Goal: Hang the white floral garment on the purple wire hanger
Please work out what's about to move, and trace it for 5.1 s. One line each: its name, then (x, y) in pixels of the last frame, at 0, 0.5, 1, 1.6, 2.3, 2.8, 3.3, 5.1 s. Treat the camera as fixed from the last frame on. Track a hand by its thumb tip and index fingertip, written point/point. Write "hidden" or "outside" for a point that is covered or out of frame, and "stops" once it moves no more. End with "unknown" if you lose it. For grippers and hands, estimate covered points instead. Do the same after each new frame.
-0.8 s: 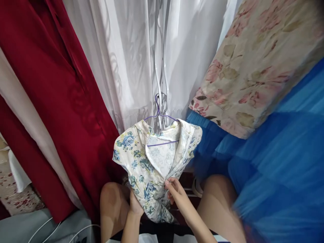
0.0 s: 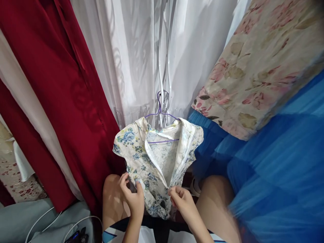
white garment with blue floral print: (157, 169) (159, 163) (162, 162) (160, 160) (173, 157) (168, 157) (168, 168) (157, 157)
left hand: (138, 181)/(127, 174) (164, 195)/(166, 196) (164, 186)/(165, 188) (164, 131)/(165, 132) (123, 132)/(124, 135) (116, 133)/(117, 133) (136, 152)/(138, 152) (121, 130)/(125, 131)
right hand: (168, 189)/(174, 200) (163, 167)/(163, 176) (165, 133)/(164, 140) (164, 133)/(166, 142) (158, 164)/(163, 169) (157, 166)/(163, 173) (178, 168)/(178, 176) (176, 120)/(176, 125)

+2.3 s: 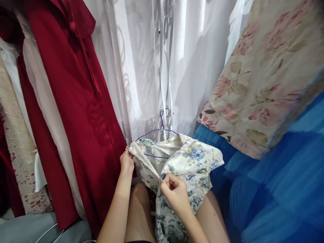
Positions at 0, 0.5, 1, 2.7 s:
white garment with blue floral print: (178, 175) (173, 176) (174, 189) (161, 175)
left hand: (128, 146)/(130, 149) (122, 148)/(123, 147) (141, 168)/(143, 168) (127, 144)/(130, 145)
right hand: (162, 183)/(167, 189) (161, 186)/(167, 194) (185, 189)/(186, 199) (179, 136)/(180, 141)

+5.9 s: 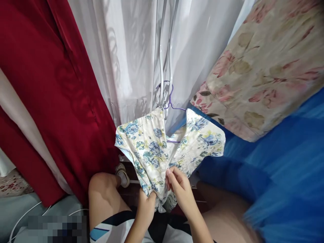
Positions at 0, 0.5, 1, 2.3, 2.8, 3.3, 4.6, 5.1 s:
white garment with blue floral print: (165, 157) (168, 161) (169, 162) (176, 159) (164, 164) (173, 166) (203, 194) (156, 160)
left hand: (153, 191)/(151, 182) (152, 188)/(144, 176) (166, 195)/(172, 199) (135, 109)/(136, 112) (114, 120)/(117, 123) (151, 143)/(151, 146) (151, 179)/(151, 180) (126, 130)/(130, 129)
right hand: (168, 170)/(168, 181) (167, 183)/(167, 200) (174, 167)/(169, 178) (175, 152)/(179, 164) (193, 148)/(182, 142) (194, 156)/(188, 145) (212, 159)/(220, 166) (173, 137)/(181, 146)

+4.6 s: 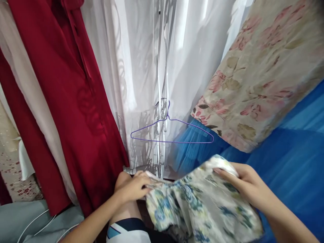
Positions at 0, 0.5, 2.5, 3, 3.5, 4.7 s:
white garment with blue floral print: (202, 206) (157, 170) hidden hidden (151, 176) (157, 171)
purple wire hanger: (171, 130) (171, 130) hidden hidden (158, 128) (158, 128)
left hand: (153, 190)/(153, 190) (130, 140)/(134, 139) unknown
right hand: (207, 169)/(217, 177) (173, 148)/(181, 156) unknown

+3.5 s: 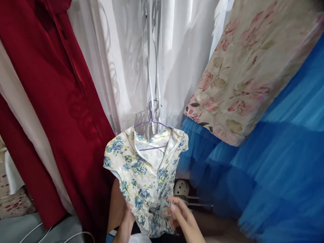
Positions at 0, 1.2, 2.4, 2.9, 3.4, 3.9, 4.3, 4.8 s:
white garment with blue floral print: (148, 177) (153, 171) (153, 178) (153, 176) (154, 176) (152, 174) (148, 176) (150, 176)
left hand: (138, 203)/(135, 189) (156, 193)/(159, 196) (150, 134)/(152, 139) (150, 136)/(151, 139) (155, 131)/(155, 134) (155, 133)/(155, 136) (137, 123)/(138, 125) (134, 171)/(135, 175)
right hand: (170, 198)/(166, 193) (151, 138)/(155, 146) (153, 133)/(153, 139) (151, 136)/(153, 139) (157, 138)/(158, 139) (156, 137)/(156, 141) (149, 143)/(151, 147) (158, 170)/(161, 175)

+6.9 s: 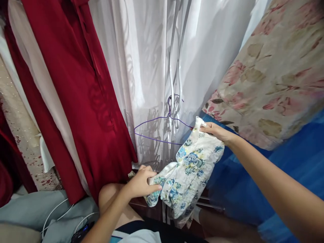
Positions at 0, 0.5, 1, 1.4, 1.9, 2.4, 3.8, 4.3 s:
white garment with blue floral print: (188, 172) (167, 163) (172, 168) (184, 169) (144, 195) (165, 220) (176, 162) (171, 168)
purple wire hanger: (167, 129) (167, 129) (170, 124) (173, 121) (139, 164) (177, 204) (198, 125) (179, 129)
left hand: (161, 187)/(156, 183) (134, 131)/(134, 131) (144, 121)/(144, 111) (150, 123)/(153, 122) (154, 146)/(153, 143) (197, 176)/(208, 177) (142, 144)/(157, 147) (142, 163)/(142, 162)
right hand: (197, 130)/(198, 133) (191, 135)/(188, 136) (197, 128)/(190, 133) (236, 125)/(226, 125) (175, 197)/(175, 158) (183, 196)/(199, 171) (219, 148)/(222, 127) (207, 167)/(212, 150)

